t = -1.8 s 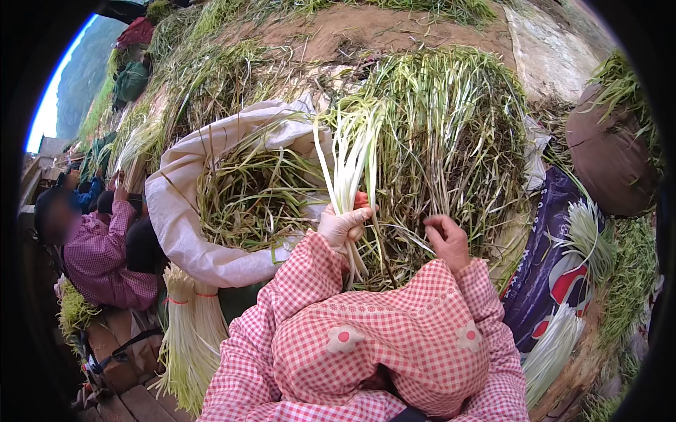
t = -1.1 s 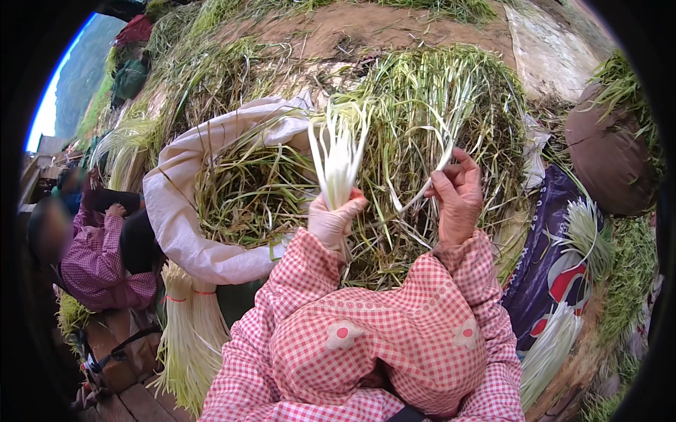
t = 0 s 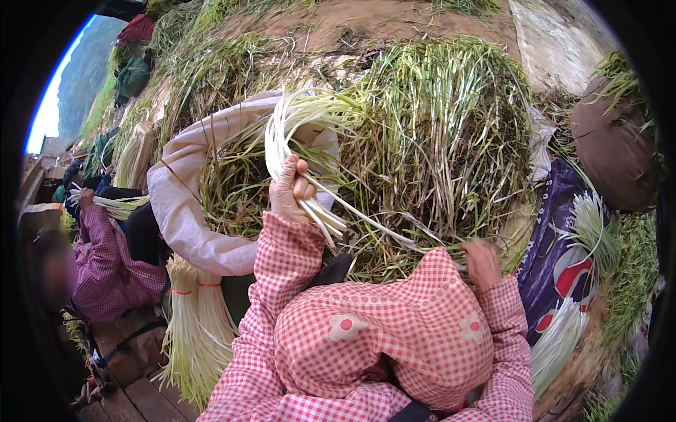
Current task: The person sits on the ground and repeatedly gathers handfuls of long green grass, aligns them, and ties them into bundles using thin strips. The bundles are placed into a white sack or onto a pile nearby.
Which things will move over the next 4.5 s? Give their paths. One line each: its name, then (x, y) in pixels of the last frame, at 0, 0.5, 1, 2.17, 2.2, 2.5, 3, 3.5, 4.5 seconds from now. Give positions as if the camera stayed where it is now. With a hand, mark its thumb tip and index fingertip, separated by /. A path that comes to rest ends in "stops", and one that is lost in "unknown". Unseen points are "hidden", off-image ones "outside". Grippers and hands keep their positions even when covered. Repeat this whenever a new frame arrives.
bunch of peeled white stalks: (281, 142) (339, 155) (321, 149) (368, 167) (368, 167) (365, 165) (353, 161) (366, 164) (369, 165)
long green stalk: (343, 206) (363, 212) hidden hidden hidden hidden hidden hidden hidden
long green stalk: hidden hidden (443, 154) (397, 161) (397, 161) (393, 161) (377, 158) (409, 155) (416, 164)
left hand: (289, 158)/(295, 161) (359, 174)/(356, 178) (337, 173)/(343, 178) (384, 206)/(379, 196) (384, 206)/(378, 196) (383, 203)/(378, 195) (372, 198)/(368, 191) (381, 200)/(379, 196) (387, 195)/(384, 191)
right hand: (465, 252)/(462, 247) (380, 238)/(379, 233) (433, 197)/(435, 196) (372, 252)/(366, 231) (370, 255)/(364, 232) (383, 213)/(380, 214) (413, 261)/(408, 259) (399, 189)/(397, 185) (404, 190)/(399, 187)

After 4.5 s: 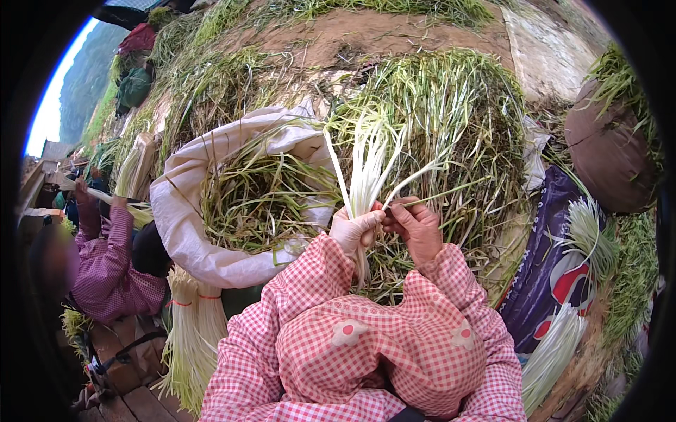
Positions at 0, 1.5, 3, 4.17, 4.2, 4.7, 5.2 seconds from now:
bunch of peeled white stalks: (364, 181) (299, 159) (308, 173) (310, 171) (311, 170) (325, 174) (331, 176)
long green stalk: (410, 179) (340, 216) (355, 223) hidden hidden hidden hidden
left hand: (381, 210)/(379, 206) (309, 168)/(319, 167) (329, 179)/(332, 183) (331, 191)/(332, 195) (331, 192)/(332, 194) (343, 198)/(343, 198) (346, 203)/(346, 205)
right hand: (398, 205)/(393, 202) (418, 244)/(414, 230) (384, 241)/(378, 237) (446, 242)/(446, 240) (450, 244)/(449, 241) (432, 203)/(438, 202) (433, 193)/(438, 193)

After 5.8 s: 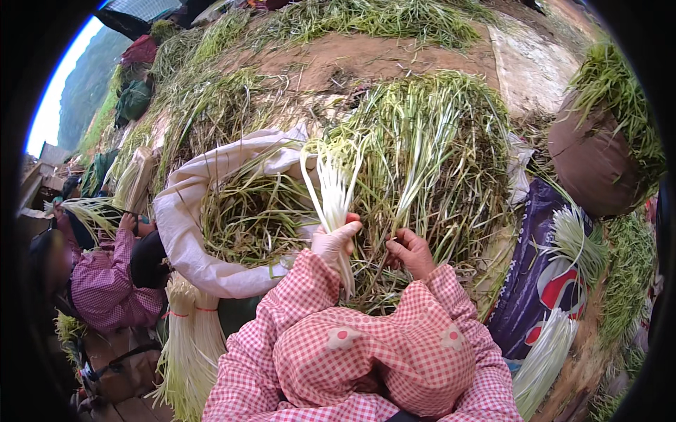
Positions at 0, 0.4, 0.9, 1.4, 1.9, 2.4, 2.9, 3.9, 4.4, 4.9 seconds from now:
bunch of peeled white stalks: (335, 195) (351, 200) (334, 197) (345, 201) (362, 192) (366, 194) (338, 193) (320, 191) (339, 197) (349, 200)
long green stalk: (414, 185) (393, 199) (357, 194) (441, 191) (396, 180) (395, 187) (358, 183) hidden hidden hidden
long green stalk: hidden hidden hidden hidden hidden hidden hidden hidden (395, 199) (382, 190)
left hand: (358, 224)/(354, 218) (369, 232)/(365, 224) (356, 224)/(350, 219) (359, 234)/(356, 228) (378, 224)/(375, 219) (377, 231)/(376, 224) (346, 208)/(351, 213) (339, 208)/(336, 210) (358, 224)/(355, 222) (367, 231)/(363, 225)
right hand: (389, 243)/(388, 241) (381, 231)/(380, 228) (410, 275)/(417, 281) (446, 190)/(445, 186) (399, 200)/(401, 192) (373, 222)/(375, 218) (370, 245)/(366, 241) (399, 221)/(397, 225) (389, 257)/(389, 255) (377, 242)/(377, 240)

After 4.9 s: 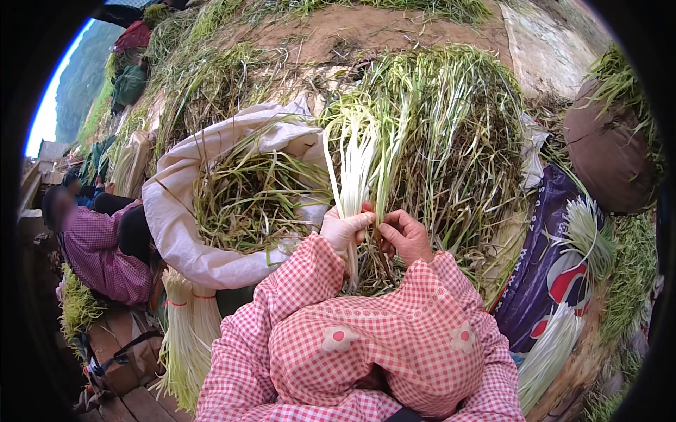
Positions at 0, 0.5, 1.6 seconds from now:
bunch of peeled white stalks: (353, 179) (338, 178) (380, 177)
long green stalk: (389, 169) (371, 175) (432, 165)
left hand: (372, 214)/(368, 207) (359, 207)/(355, 199) (397, 215)/(391, 206)
right hand: (383, 227)/(383, 224) (403, 256)/(406, 255) (423, 191)/(426, 180)

